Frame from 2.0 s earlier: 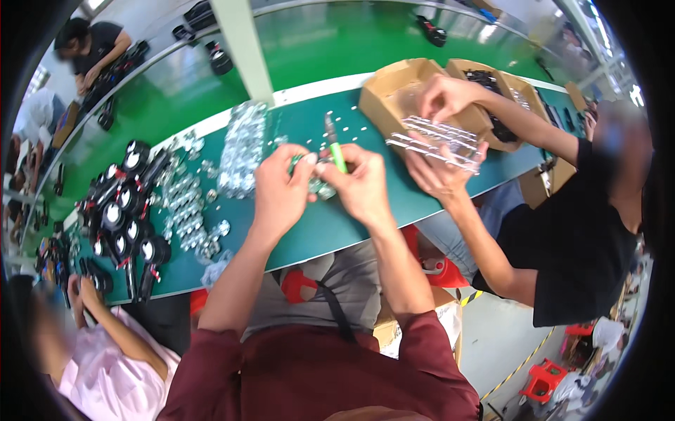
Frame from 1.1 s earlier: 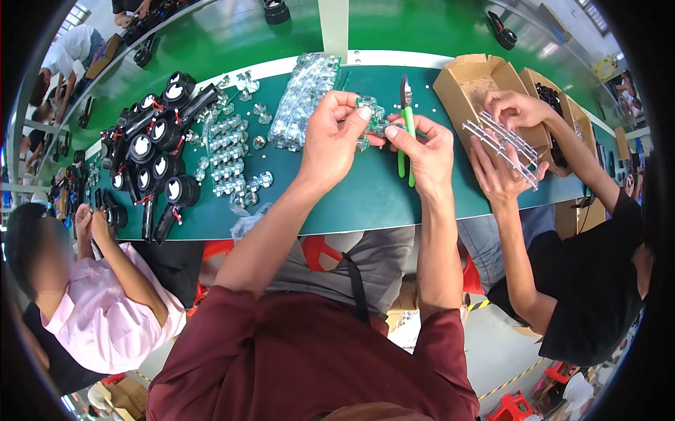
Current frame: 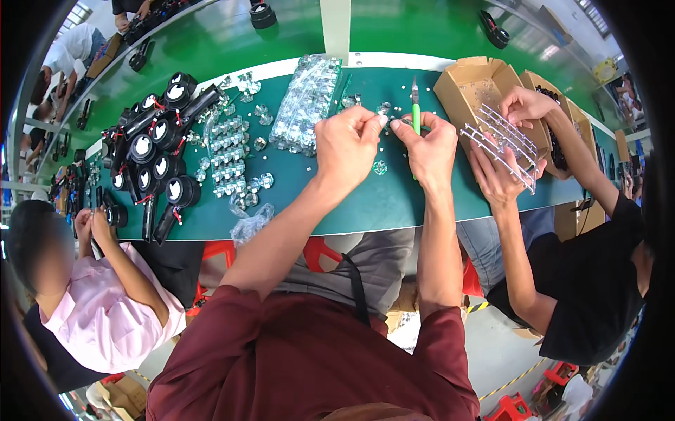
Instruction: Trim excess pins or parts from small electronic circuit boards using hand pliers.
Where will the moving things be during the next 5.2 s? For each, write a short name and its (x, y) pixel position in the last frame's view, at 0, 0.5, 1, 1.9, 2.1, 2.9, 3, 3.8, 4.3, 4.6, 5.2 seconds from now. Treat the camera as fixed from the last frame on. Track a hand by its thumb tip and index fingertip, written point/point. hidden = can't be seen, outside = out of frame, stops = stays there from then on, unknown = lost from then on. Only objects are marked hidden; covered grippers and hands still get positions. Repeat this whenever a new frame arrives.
green-handled pliers: (416, 108) (408, 103) (404, 102) (399, 106) (401, 103) (402, 103) (402, 104) (399, 105) (412, 106) (408, 106) (401, 113)
small round green circuit board: (389, 122) (390, 124) (383, 118) (386, 121) (388, 116) (390, 125) (392, 126) (392, 128) (395, 125) (399, 124) (396, 136)
small round green circuit board: hidden (396, 155) (375, 200) stops
small round green circuit board: hidden hidden hidden hidden (372, 99) (383, 129) (384, 132) (382, 124) hidden hidden hidden
left hand: (376, 116)/(374, 123) (373, 111)/(376, 119) (372, 111)/(370, 116) (374, 115)/(370, 124) (370, 107)/(374, 118) (385, 128)/(385, 144) (387, 130)/(387, 147) (382, 121)/(384, 135) (386, 127)/(384, 132) (389, 130)/(387, 134) (385, 138)/(389, 139)
right hand: (397, 124)/(405, 126) (389, 127)/(395, 116) (384, 122)/(396, 121) (378, 126)/(388, 122) (381, 124)/(387, 118) (395, 119)/(387, 113) (399, 122)/(386, 115) (394, 125)/(384, 116) (395, 125)/(394, 120) (400, 123)/(394, 119) (401, 131)/(387, 127)

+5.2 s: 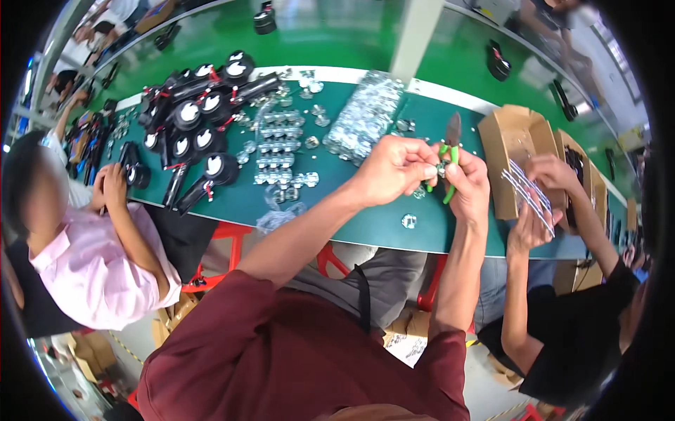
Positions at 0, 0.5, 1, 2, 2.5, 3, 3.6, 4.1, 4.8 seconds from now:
green-handled pliers: (451, 148) (458, 144) (462, 146) (409, 190) (369, 228) (353, 258) (357, 235) (353, 244) (356, 266)
small round green circuit board: (442, 168) (447, 163) (451, 159) (382, 206) (336, 245) (320, 249) (330, 258) (317, 263) (313, 261)
left hand: (432, 168)/(435, 169) (414, 129)/(413, 128) (358, 33)/(352, 29) (371, 215)/(378, 194) (324, 247)/(329, 236) (309, 258)/(324, 231) (320, 269)/(327, 244) (319, 279)/(311, 248) (314, 273)/(316, 242)
right hand: (449, 165)/(435, 158) (455, 162)/(443, 149) (454, 161)/(446, 154) (385, 216)/(388, 202) (332, 255)/(344, 233) (322, 259)/(333, 249) (337, 260)/(337, 252) (328, 269)/(331, 258) (340, 277)/(338, 264)

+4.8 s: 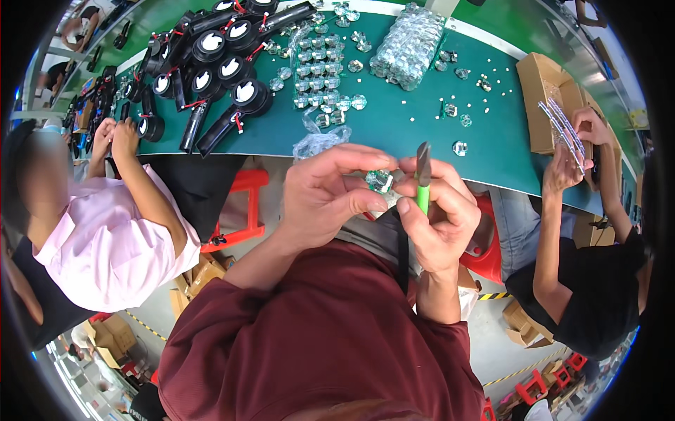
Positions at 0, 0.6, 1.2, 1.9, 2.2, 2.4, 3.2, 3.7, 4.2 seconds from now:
green-handled pliers: (423, 186) (412, 203) (409, 204) (413, 203) (415, 201) (415, 202) (407, 206) (403, 207) (506, 177)
small round green circuit board: (379, 181) (371, 177) (369, 178) (375, 174) (376, 172) (376, 175) (371, 177) (364, 181) (318, 143)
left hand: (378, 196)/(382, 158) (374, 197)/(378, 156) (370, 199)/(370, 163) (371, 190)/(379, 153) (369, 184)/(382, 150) (370, 185)/(381, 154) (366, 188)/(381, 157) (353, 187)/(371, 159) (317, 156)/(316, 125)
right hand: (405, 200)/(404, 185) (421, 224)/(416, 203) (421, 226)/(421, 206) (422, 222)/(426, 212) (424, 222)/(429, 211) (427, 223)/(431, 208) (404, 220)/(420, 216) (406, 221)/(421, 218) (483, 178)/(492, 180)

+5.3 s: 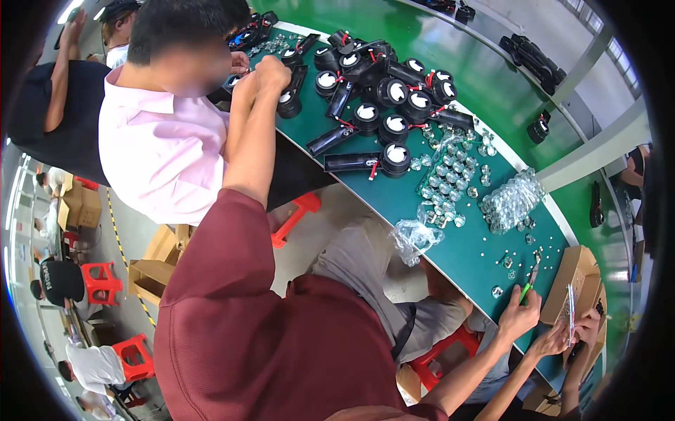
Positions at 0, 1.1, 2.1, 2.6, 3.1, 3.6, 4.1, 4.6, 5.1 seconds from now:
green-handled pliers: (528, 284) (527, 295) (467, 306) (441, 348) (444, 334) (445, 325) (443, 326) (444, 322) (445, 321)
small round green circuit board: (497, 292) (496, 291) (474, 309) (454, 324) (446, 311) (442, 300) (442, 297) (445, 292) (446, 291)
left hand: (281, 69)/(278, 65) (487, 295)/(497, 284) (440, 314)/(461, 305) (438, 322)/(463, 309) (430, 312)/(447, 295) (426, 306)/(443, 290) (425, 305)/(447, 287) (431, 301)/(451, 282) (435, 300)/(451, 279)
right hand: (520, 288)/(527, 291) (516, 303)/(523, 300) (454, 308)/(459, 307) (428, 351)/(437, 351) (437, 347)/(449, 341) (437, 340)/(452, 335) (432, 336)/(448, 338) (435, 330)/(449, 332) (437, 330)/(451, 330)

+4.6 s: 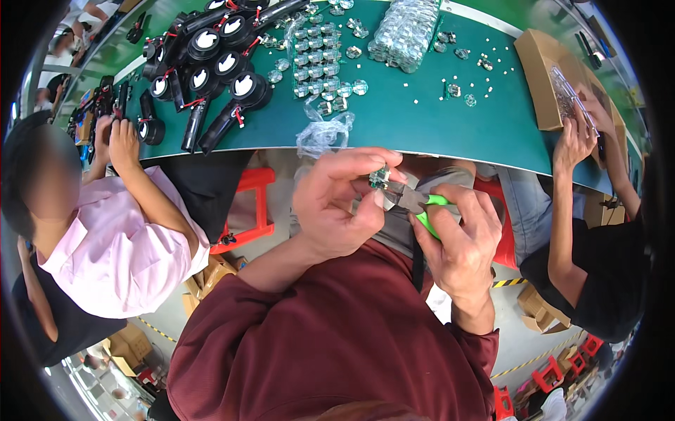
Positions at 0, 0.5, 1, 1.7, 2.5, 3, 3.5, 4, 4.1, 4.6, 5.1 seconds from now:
green-handled pliers: (421, 205) (421, 203) (429, 202) (420, 205) (529, 167) (515, 145) (501, 114) (504, 86) (504, 89) stops
small round green circuit board: (380, 178) (378, 177) (389, 176) (375, 182) (337, 155) (341, 152) (337, 143) (317, 141) (297, 122) hidden hidden
left hand: (381, 196)/(378, 162) (383, 192)/(375, 159) (382, 191)/(384, 158) (374, 191)/(376, 161) (335, 176)/(330, 138) (338, 168)/(329, 137) (338, 160)/(325, 129) (319, 156)/(305, 122) (296, 136)/(280, 107) (128, 76)/(125, 76) (119, 87)/(116, 86)
right hand: (419, 220)/(435, 214) (421, 218)/(435, 210) (428, 219)/(442, 212) (419, 220)/(433, 209) (506, 170)/(513, 166) (497, 154)/(502, 150) (489, 128)/(494, 124) (502, 100)/(509, 98) (504, 101)/(510, 96) stops

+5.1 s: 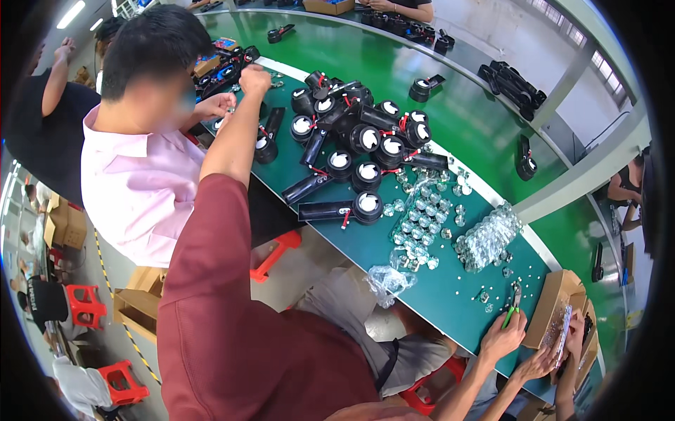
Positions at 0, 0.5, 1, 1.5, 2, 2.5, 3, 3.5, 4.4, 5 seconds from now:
green-handled pliers: (514, 307) (516, 299) (520, 302) (511, 318) (503, 317) (513, 281) (532, 298) (481, 355) (475, 342) (459, 344)
small round green circuit board: (516, 285) (516, 285) (516, 285) (516, 285) (516, 285) (507, 304) (492, 328) (470, 358) (462, 322) (461, 326)
left hand: (263, 73)/(261, 69) (389, 308)/(400, 296) (364, 317)/(361, 311) (321, 302)/(320, 294) (229, 186)/(233, 183) (292, 230)/(307, 225) (427, 363)/(435, 352) (462, 361)/(476, 346) (446, 331)/(454, 308) (442, 337)/(449, 314)
right hand: (507, 316)/(513, 312) (509, 308)/(518, 302) (506, 314)/(519, 305) (498, 329)/(510, 316) (494, 329)/(506, 317) (509, 298)/(516, 288) (518, 301)/(525, 294) (465, 362)/(476, 357) (463, 352)/(471, 345) (458, 365)/(466, 349)

